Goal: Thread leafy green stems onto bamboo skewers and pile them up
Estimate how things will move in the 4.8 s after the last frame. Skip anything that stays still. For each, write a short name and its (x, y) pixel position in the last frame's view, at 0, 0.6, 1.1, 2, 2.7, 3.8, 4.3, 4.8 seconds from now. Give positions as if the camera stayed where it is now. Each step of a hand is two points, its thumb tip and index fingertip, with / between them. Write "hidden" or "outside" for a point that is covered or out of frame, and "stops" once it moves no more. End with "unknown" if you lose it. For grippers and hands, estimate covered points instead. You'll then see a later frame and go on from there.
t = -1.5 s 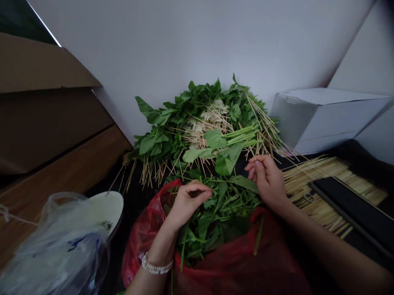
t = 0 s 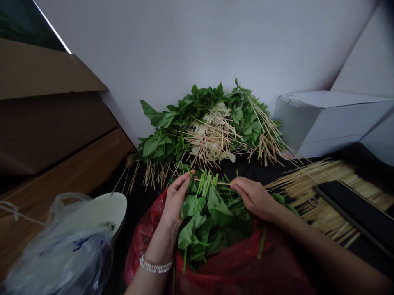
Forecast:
bamboo skewer with greens: (217, 183) (217, 182) (217, 181) (218, 183) (219, 168) (172, 107) (184, 125) (184, 125)
left hand: (193, 178)/(192, 173) (191, 178)/(192, 173) (195, 178)/(194, 175) (205, 185)/(202, 181) (206, 187)/(193, 171) (216, 196)/(213, 183) (216, 195)/(214, 185) (217, 191)/(215, 183)
right hand: (235, 187)/(233, 192) (236, 187)/(230, 188) (237, 186)/(231, 188) (236, 188)/(228, 188) (250, 173)/(240, 171) (175, 118)/(177, 118) (194, 134)/(193, 131) (291, 171)/(285, 174)

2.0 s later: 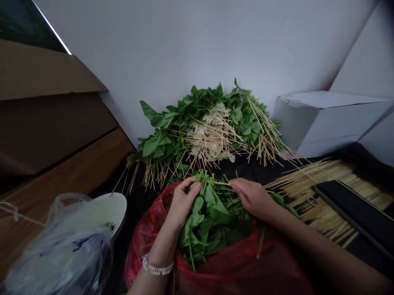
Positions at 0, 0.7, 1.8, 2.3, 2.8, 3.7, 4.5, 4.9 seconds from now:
bamboo skewer with greens: (217, 183) (218, 168) (172, 108) (183, 126) stops
bamboo skewer with greens: hidden hidden hidden hidden hidden hidden (232, 247) (333, 249)
red plastic bag: (215, 265) (215, 265) (215, 265) (215, 265) (215, 265) (215, 265) (214, 267) (206, 279)
left hand: (204, 185)/(202, 181) (205, 187)/(192, 171) (215, 196)/(212, 183) (215, 195)/(214, 185) (216, 191)/(214, 183) (216, 191)/(214, 184) (216, 193)/(216, 186) (241, 239)/(246, 214)
right hand: (236, 188)/(227, 188) (249, 173)/(239, 171) (174, 119)/(177, 118) (194, 134)/(193, 132) (290, 171)/(283, 174) (292, 170)/(288, 173) (248, 268)/(249, 254) outside

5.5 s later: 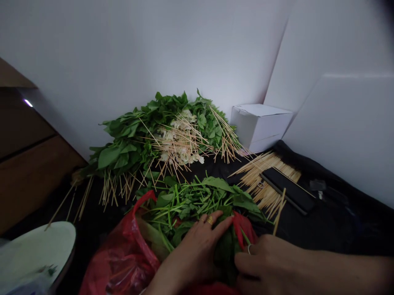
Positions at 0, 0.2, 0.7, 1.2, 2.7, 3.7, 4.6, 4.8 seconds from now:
bamboo skewer with greens: (278, 218) (282, 219) (289, 226) (220, 231) (236, 215) (199, 186) (197, 186) (193, 186)
red plastic bag: (179, 283) (184, 282) (185, 275) (182, 271) stops
bunch of loose leafy greens: (197, 215) (205, 226) (191, 218) (190, 217) (199, 213) (199, 221) stops
thick green stem: hidden hidden hidden hidden hidden (182, 203) (172, 201) (170, 201)
left hand: (220, 271)/(233, 218) (205, 246)/(225, 214) (171, 187)/(164, 178) unknown
right hand: outside outside (264, 267)/(264, 279) (225, 231)/(211, 224) (235, 215)/(233, 218) (195, 185)/(191, 187) (209, 187)/(199, 182) (212, 188)/(197, 181)

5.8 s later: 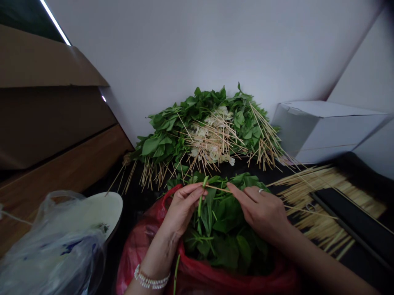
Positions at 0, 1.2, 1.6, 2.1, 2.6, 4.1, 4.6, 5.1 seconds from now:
bamboo skewer with greens: (224, 190) (255, 169) (253, 169) (240, 230) (246, 227) (227, 193) stops
thick green stem: (201, 199) (271, 164) (265, 162) (259, 199) (250, 247) (226, 202) stops
broad green leaf with stem: hidden hidden (208, 200) (207, 195) (222, 201) (203, 202) (204, 201) (205, 205)
left hand: (205, 189)/(205, 185) (235, 226)/(231, 219) (196, 194)/(201, 191) (197, 188)/(206, 186) (212, 204)/(214, 182) (202, 186)/(198, 183) (201, 185)/(199, 183) (207, 189)/(202, 182)
right hand: (245, 196)/(229, 185) (261, 177)/(252, 171) (258, 179)/(248, 172) (233, 213)/(225, 201) (240, 203)/(231, 195) (240, 199)/(223, 193) (239, 198)/(225, 195) (238, 198)/(222, 191)

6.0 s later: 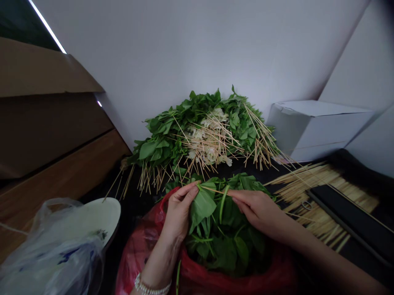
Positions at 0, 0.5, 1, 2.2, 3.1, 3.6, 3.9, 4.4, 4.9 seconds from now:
bamboo skewer with greens: (223, 193) (222, 196) (223, 198) (259, 176) (230, 185) (226, 189) (226, 189) (226, 186) (225, 191)
thick green stem: (222, 203) (221, 205) (220, 207) (262, 200) hidden hidden hidden hidden hidden
broad green leaf with stem: (202, 205) (203, 205) (207, 207) (269, 182) (230, 215) (228, 221) stops
leafy green sprig: hidden hidden hidden hidden (191, 213) (198, 213) stops
left hand: (200, 188)/(198, 183) (203, 190)/(199, 186) (204, 193)/(201, 189) (213, 206)/(223, 197) (199, 197)/(199, 182) (201, 197)/(201, 181) (193, 183)/(201, 183) (201, 189)/(199, 182) (199, 189)/(196, 185)
right hand: (235, 199)/(221, 195) (233, 202)/(221, 202) (232, 203)/(216, 197) (256, 183)/(249, 179) (244, 192)/(235, 192) (238, 195)/(229, 194) (239, 196)/(228, 194) (240, 193)/(230, 192) (240, 197)/(228, 195)

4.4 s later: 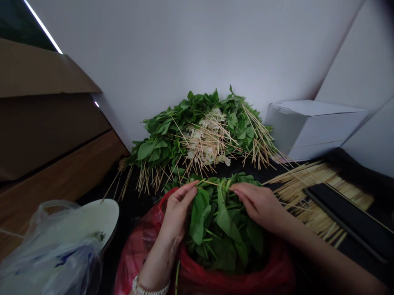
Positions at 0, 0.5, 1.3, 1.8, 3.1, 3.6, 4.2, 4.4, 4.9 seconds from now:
bamboo skewer with greens: (225, 186) (223, 191) (221, 193) (221, 196) (260, 166) stops
broad green leaf with stem: (226, 219) (225, 221) (223, 224) (222, 225) (263, 189) (264, 190) (262, 191) stops
leafy green sprig: (199, 213) (198, 213) (197, 213) (198, 213) (230, 185) (231, 187) (229, 187) (229, 188) (229, 184)
thin stem with small leaf: hidden hidden hidden hidden (211, 234) (207, 201) (197, 208) (201, 210) hidden
left hand: (199, 189)/(197, 182) (198, 189)/(195, 185) (199, 189)/(190, 176) (204, 193)/(194, 178) (212, 242)/(220, 238) (208, 198)/(207, 198) (191, 187)/(189, 183) (195, 189)/(194, 185) (233, 222)/(235, 223)
right hand: (238, 193)/(228, 192) (238, 197)/(226, 195) (238, 199)/(226, 197) (237, 201)/(225, 198) (262, 175)/(254, 175) (263, 175)/(256, 175) (260, 176)/(254, 176) stops

